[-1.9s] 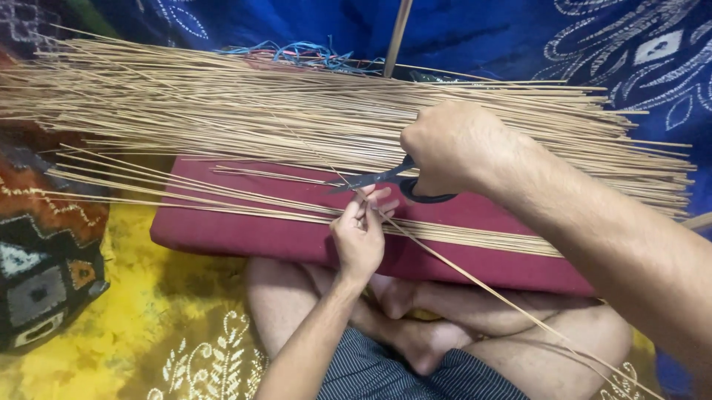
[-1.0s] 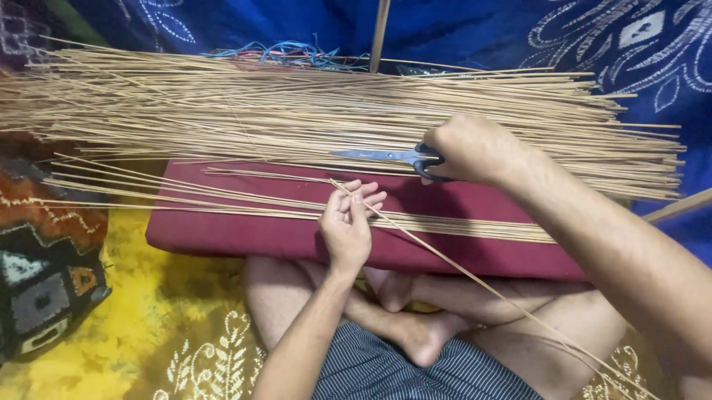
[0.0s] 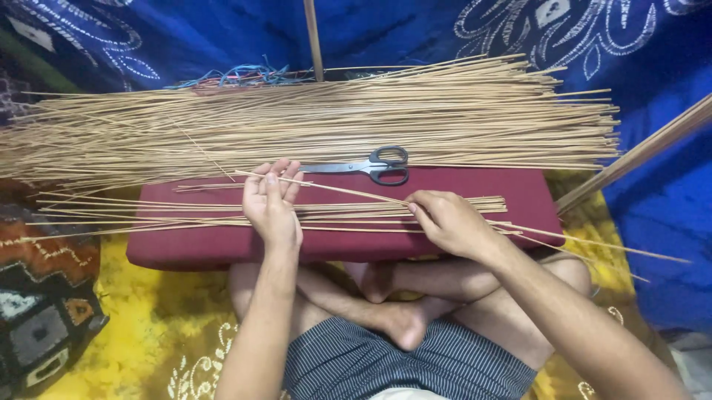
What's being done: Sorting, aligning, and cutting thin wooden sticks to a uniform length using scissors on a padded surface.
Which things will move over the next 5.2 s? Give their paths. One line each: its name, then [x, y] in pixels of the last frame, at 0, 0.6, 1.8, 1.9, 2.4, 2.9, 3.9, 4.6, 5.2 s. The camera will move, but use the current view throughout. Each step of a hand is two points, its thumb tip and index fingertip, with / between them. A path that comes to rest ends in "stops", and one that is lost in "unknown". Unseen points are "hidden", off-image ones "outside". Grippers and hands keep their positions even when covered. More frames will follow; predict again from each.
pair of long thin wooden sticks: [451, 211] [483, 208] [335, 220] [320, 219] [324, 216] [324, 216] hidden hidden hidden
small bundle of long wooden sticks: [267, 212] [267, 212] [267, 212] [267, 212] [267, 212] [267, 212] [291, 216] stops
left hand: [267, 175]/[265, 166] [312, 191]/[298, 168] [369, 209]/[372, 206] [358, 208]/[358, 207] [364, 225]/[356, 213] [363, 231]/[359, 215] [359, 216]/[349, 206] [355, 215]/[344, 210] [348, 209]/[336, 208]
right hand: [415, 208]/[408, 209] [424, 206]/[428, 210] [483, 210]/[483, 209] [518, 210]/[509, 204] [526, 239]/[525, 222] [530, 245]/[525, 230] [519, 217]/[517, 202] [523, 211]/[517, 201] [511, 214]/[512, 206]

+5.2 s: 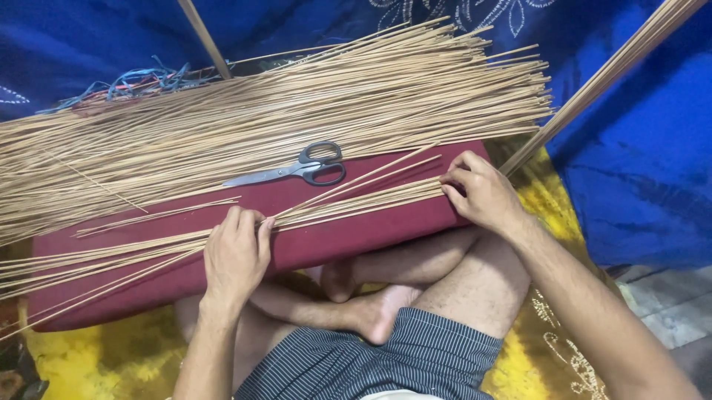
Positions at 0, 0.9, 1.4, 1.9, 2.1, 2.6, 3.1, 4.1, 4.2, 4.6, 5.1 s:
small bundle of long wooden sticks: [222, 234] [225, 233] [225, 234] [224, 235] [223, 236] [223, 234] [222, 236] [197, 252] stops
left hand: [272, 222]/[260, 224] [283, 225]/[272, 225] [282, 227]/[275, 227] [283, 225]/[276, 204] [286, 229]/[283, 214] [287, 228]/[286, 214] [288, 228]/[287, 215] [119, 222]/[114, 216] [107, 224]/[115, 218] [93, 218]/[83, 209] [99, 203]/[93, 201]
right hand: [445, 191]/[445, 183] [462, 188]/[460, 162] [457, 187]/[448, 180] [460, 186]/[452, 171] [456, 187]/[445, 173] [456, 185]/[449, 171] [458, 184]/[454, 169] [269, 212]/[263, 200] [234, 219]/[231, 206] [155, 221]/[162, 215] [134, 214]/[150, 214]

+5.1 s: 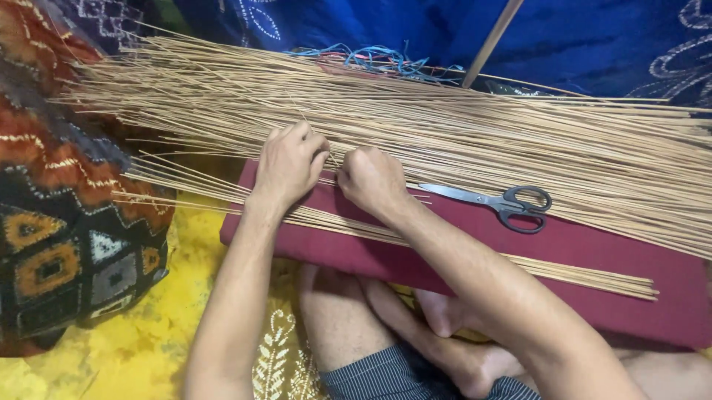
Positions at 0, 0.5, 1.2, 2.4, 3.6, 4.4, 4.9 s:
pair of long thin wooden sticks: hidden hidden hidden hidden [447, 226] [439, 239] [435, 237]
short thin wooden offcut: [320, 148] [355, 170] hidden hidden hidden hidden hidden
few short wooden offcuts: [345, 184] [362, 186] [349, 182] stops
left hand: [324, 154]/[323, 151] [360, 161]/[355, 158] [392, 186]/[393, 178] [432, 178]/[429, 185] [459, 234]/[465, 230] [516, 252]/[525, 252] [509, 261]/[520, 253]
right hand: [345, 175]/[353, 181] [405, 201]/[409, 197] [474, 212]/[477, 195] [517, 217]/[527, 193] [619, 271]/[622, 262] [659, 288]/[658, 279] [646, 295]/[648, 290]

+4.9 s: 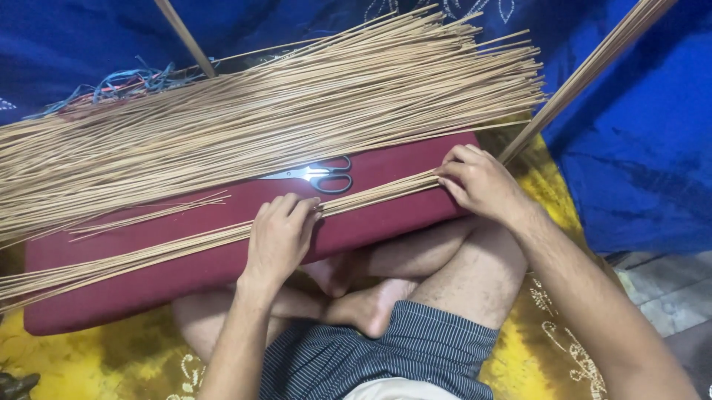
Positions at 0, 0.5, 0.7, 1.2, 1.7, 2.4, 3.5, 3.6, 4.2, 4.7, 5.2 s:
pair of long thin wooden sticks: [245, 228] [237, 228] [240, 214] [254, 218] [253, 211] [251, 214] [257, 226] [278, 221] [287, 215] [314, 209] [340, 217]
left hand: [318, 214]/[319, 203] [309, 207]/[312, 198] [301, 194]/[312, 187] [318, 193]/[323, 197] [322, 189]/[323, 194] [322, 192]/[325, 199] [332, 198]/[333, 204] [344, 202]/[343, 205] [293, 210]/[293, 212] [300, 216]/[298, 206] [309, 223]/[308, 230]
right hand: [441, 183]/[441, 178] [451, 174]/[446, 172] [451, 155]/[444, 143] [449, 148]/[457, 125] [448, 151]/[454, 134] [448, 152]/[454, 135] [435, 152]/[428, 132] [385, 196]/[374, 173] [411, 195]/[414, 193] [385, 202]/[385, 206] [342, 223]/[343, 221]

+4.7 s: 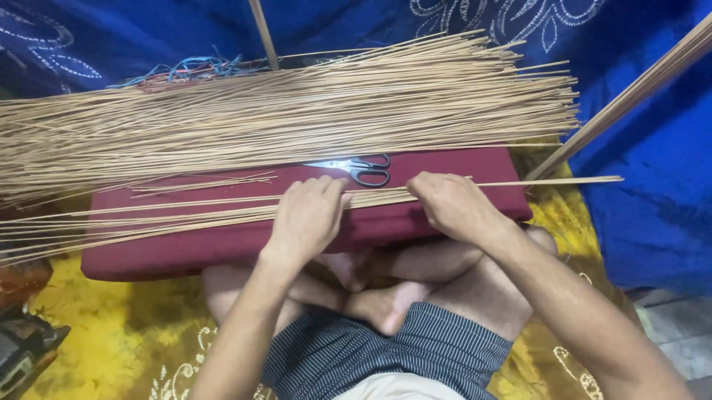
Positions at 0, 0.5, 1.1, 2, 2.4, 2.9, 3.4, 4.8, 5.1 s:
black-handled scissors: [347, 166] [347, 166] [347, 166] [347, 166] [347, 166] [348, 166] [362, 167] [289, 172] [292, 171]
pair of long thin wooden sticks: [356, 192] [380, 202] [426, 207] [366, 195] [359, 211] [316, 211] stops
left hand: [343, 196]/[342, 187] [350, 205]/[348, 210] [347, 207]/[346, 208] [286, 198]/[298, 203] [251, 174]/[253, 157] [255, 187]/[261, 175] [261, 192]/[268, 179] [279, 194]/[287, 179] [280, 194]/[289, 180]
right hand: [423, 194]/[422, 198] [382, 208]/[382, 207] [369, 216]/[365, 210] [369, 194]/[363, 204] [377, 211]/[370, 224] [366, 176]/[366, 162] [383, 167]/[386, 169] [301, 172]/[316, 154] [303, 170]/[318, 149]

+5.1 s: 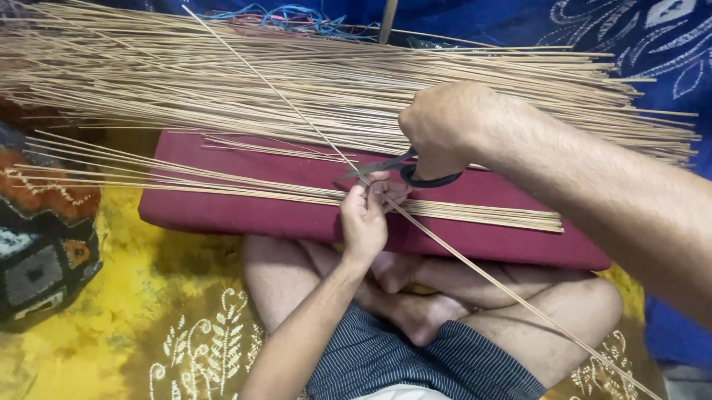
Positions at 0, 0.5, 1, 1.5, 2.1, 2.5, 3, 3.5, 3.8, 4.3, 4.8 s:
black-handled scissors: [395, 164] [398, 164] [394, 165] [423, 149] [414, 150] stops
pair of long thin wooden sticks: [406, 214] [399, 212] [497, 297] [491, 294] [487, 264] [522, 228] [523, 226] [420, 201] [373, 194] hidden hidden
small bundle of long wooden sticks: [298, 194] [298, 194] [298, 194] [298, 194] [298, 194] [298, 194] [298, 194] [298, 194] [298, 194] [300, 189] [315, 192]
left hand: [375, 185]/[387, 172] [376, 185]/[389, 175] [386, 187]/[403, 180] [375, 186]/[388, 177] [362, 171]/[373, 160] [274, 144]/[269, 126] [426, 215]/[432, 211] [446, 217]/[445, 201] [413, 199]/[406, 199] [429, 201]/[423, 201] [431, 198]/[423, 200]
right hand: [425, 172]/[446, 153] [434, 177]/[452, 154] [426, 166]/[433, 149] [447, 172]/[450, 153] [442, 217]/[435, 231] [473, 213]/[473, 224] [469, 219]/[460, 219] [485, 220]/[482, 220] [522, 215]/[522, 216] [538, 218]/[532, 215] [578, 215]/[580, 205]

